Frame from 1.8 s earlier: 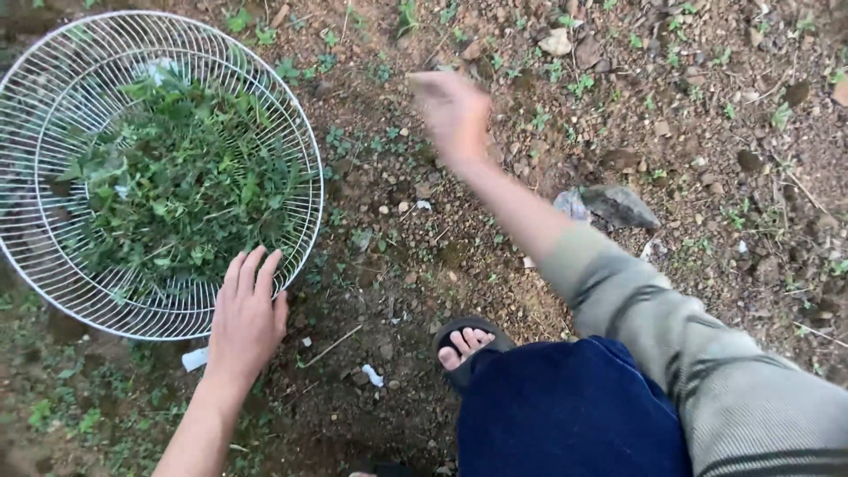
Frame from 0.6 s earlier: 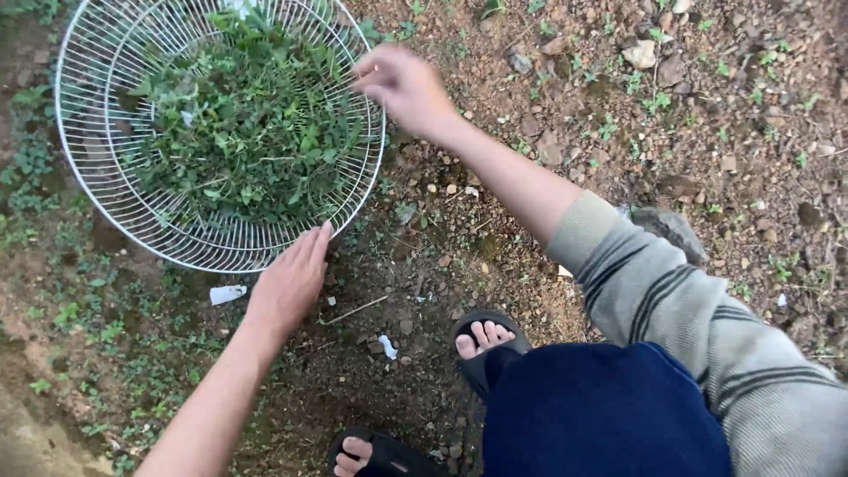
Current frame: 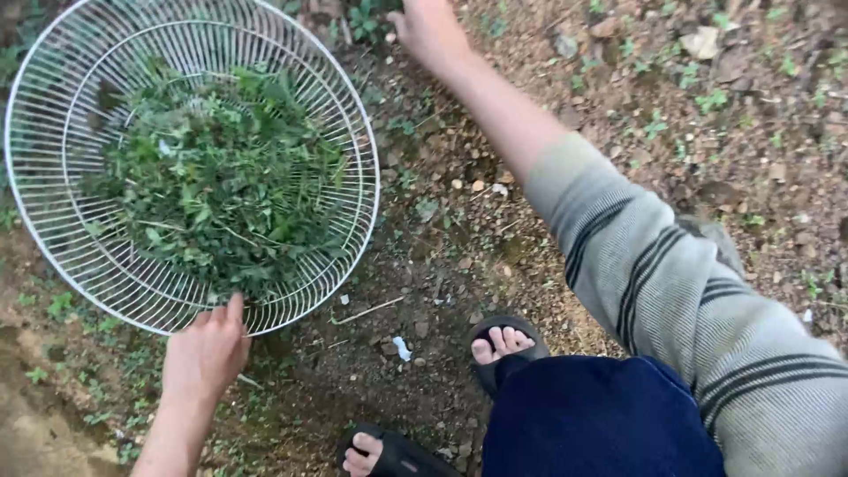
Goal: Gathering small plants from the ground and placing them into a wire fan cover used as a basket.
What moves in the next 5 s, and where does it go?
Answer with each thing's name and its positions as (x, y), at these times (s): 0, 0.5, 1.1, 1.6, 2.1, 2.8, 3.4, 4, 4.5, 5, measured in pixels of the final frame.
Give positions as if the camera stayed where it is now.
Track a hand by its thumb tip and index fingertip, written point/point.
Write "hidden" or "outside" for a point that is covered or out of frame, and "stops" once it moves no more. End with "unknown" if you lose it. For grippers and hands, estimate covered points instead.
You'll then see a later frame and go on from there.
white wire fan cover basket: (192, 159) (184, 183) (184, 183) (184, 183) (184, 183) (184, 183) (184, 183) (187, 201) (229, 221) (275, 115)
left hand: (239, 328)/(235, 291) (275, 325)/(259, 276) (282, 330)/(280, 296) (305, 318)/(294, 277) (309, 317)/(298, 273) (312, 308)/(302, 268) (308, 313)/(296, 273) (313, 329)/(299, 287) (289, 388)/(270, 346) (278, 414)/(252, 380)

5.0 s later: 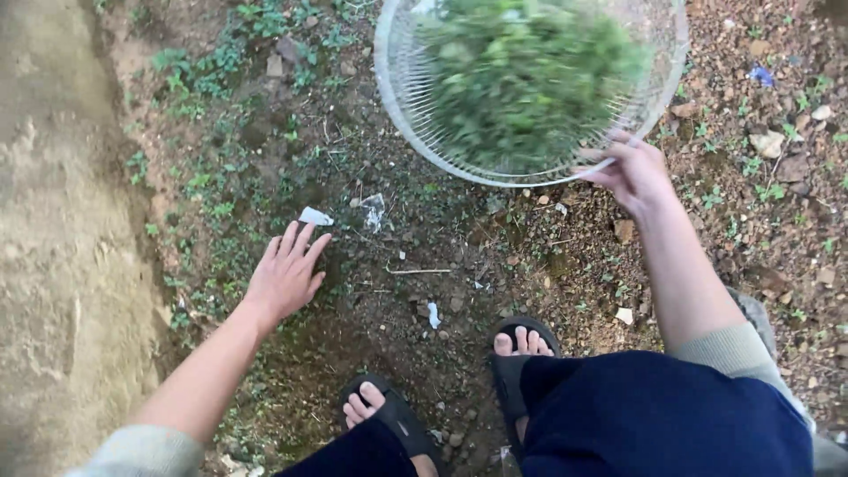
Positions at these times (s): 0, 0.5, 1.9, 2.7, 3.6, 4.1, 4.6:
white wire fan cover basket: (530, 56) (521, 80) stops
left hand: (322, 273)/(325, 231) (325, 274)/(338, 240) (295, 146)/(300, 142) (376, 202)/(375, 175) (243, 130)/(238, 118) (248, 128)/(244, 129) (267, 144)/(260, 124)
right hand: (605, 150)/(602, 135) (502, 206)/(513, 196) (436, 155)/(426, 131) (439, 170)/(430, 173) (385, 224)/(369, 200) stops

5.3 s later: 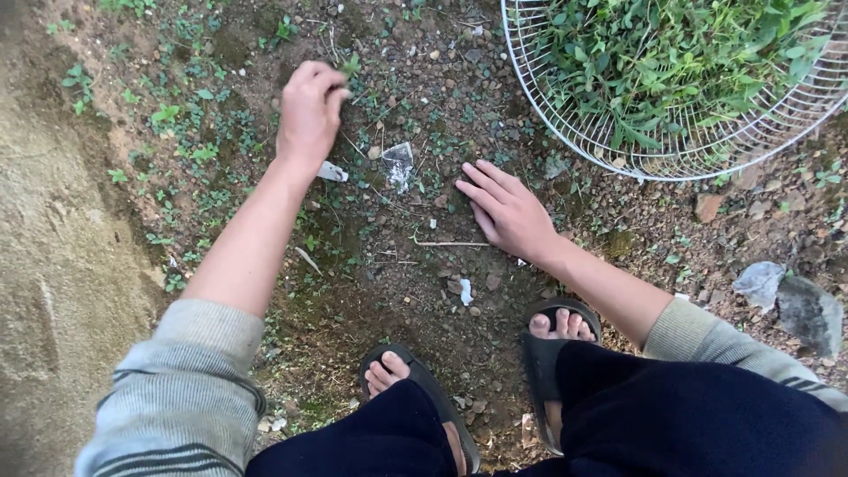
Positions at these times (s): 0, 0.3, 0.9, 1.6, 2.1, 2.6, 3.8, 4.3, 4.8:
small bunch of green weeds: hidden hidden hidden hidden hidden hidden (168, 105) (204, 134) (229, 147)
left hand: (344, 91)/(343, 79) (346, 92)/(347, 79) (346, 56)/(351, 55) (256, 10)/(248, 2) outside/(183, 4) unknown
right hand: (476, 208)/(460, 181) (475, 208)/(458, 181) (476, 207)/(460, 185) (477, 209)/(458, 187) (473, 207)/(457, 190) (474, 208)/(459, 191) (476, 211)/(461, 196) stops

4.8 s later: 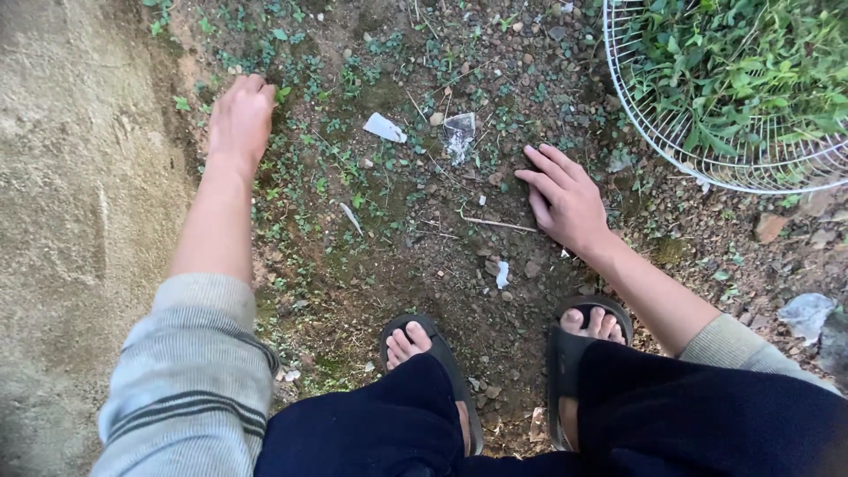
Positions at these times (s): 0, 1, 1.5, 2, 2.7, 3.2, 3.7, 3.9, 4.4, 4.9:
small bunch of green weeds: (280, 93) (460, 137) hidden hidden hidden hidden hidden hidden hidden hidden
left hand: (260, 98)/(269, 92) (460, 156)/(455, 155) (453, 195)/(456, 188) (360, 169)/(344, 177) (364, 207)/(357, 200) (470, 163)/(457, 165) (563, 229)/(554, 243) (560, 233)/(554, 246) (553, 232)/(559, 226) (332, 229)/(331, 215)
right hand: (533, 190)/(522, 173) (524, 198)/(519, 163) (685, 93)/(677, 84) (630, 195)/(623, 172) (630, 162)/(642, 129) (561, 238)/(563, 205) (581, 245)/(579, 230) (573, 245)/(572, 235) (574, 222)/(574, 217) (666, 125)/(679, 78)

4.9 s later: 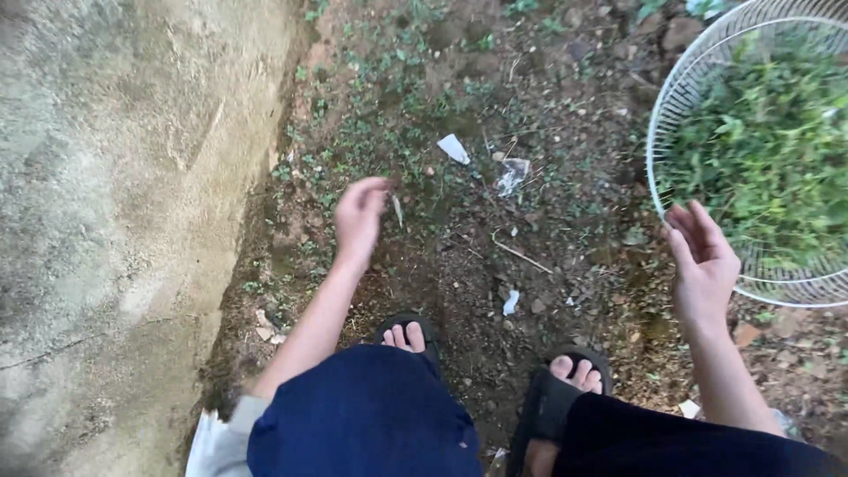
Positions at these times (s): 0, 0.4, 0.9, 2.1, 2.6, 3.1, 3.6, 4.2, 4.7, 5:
left hand: (382, 190)/(386, 180) (343, 167)/(314, 139) (330, 152)/(323, 146) (345, 119)/(342, 110) (348, 118)/(345, 113) (363, 112)/(364, 112) (368, 135)/(361, 125) (343, 152)/(347, 148) (346, 162)/(351, 160) (352, 146)/(354, 137)
right hand: (681, 229)/(701, 200) (579, 245)/(570, 227) (545, 275)/(537, 259) (527, 275)/(517, 259) (525, 280)/(515, 263) (528, 280)/(518, 263) (526, 282)/(516, 266) (544, 290)/(534, 273) (555, 279)/(546, 263) (556, 281)/(547, 266)

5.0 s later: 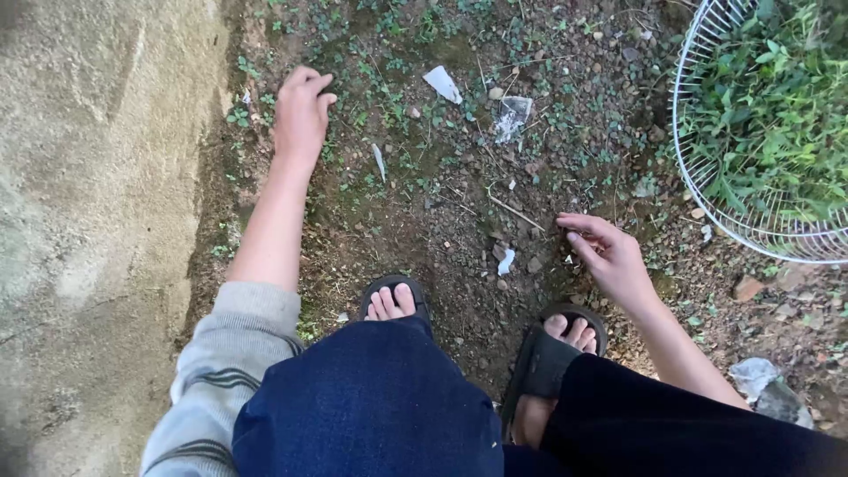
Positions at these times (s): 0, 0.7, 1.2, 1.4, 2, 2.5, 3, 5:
left hand: (329, 88)/(330, 76) (347, 106)/(351, 104) (357, 125)/(368, 112) (365, 133)/(371, 115) (384, 107)/(389, 105) (401, 121)/(413, 101) (399, 110)/(401, 107) unknown

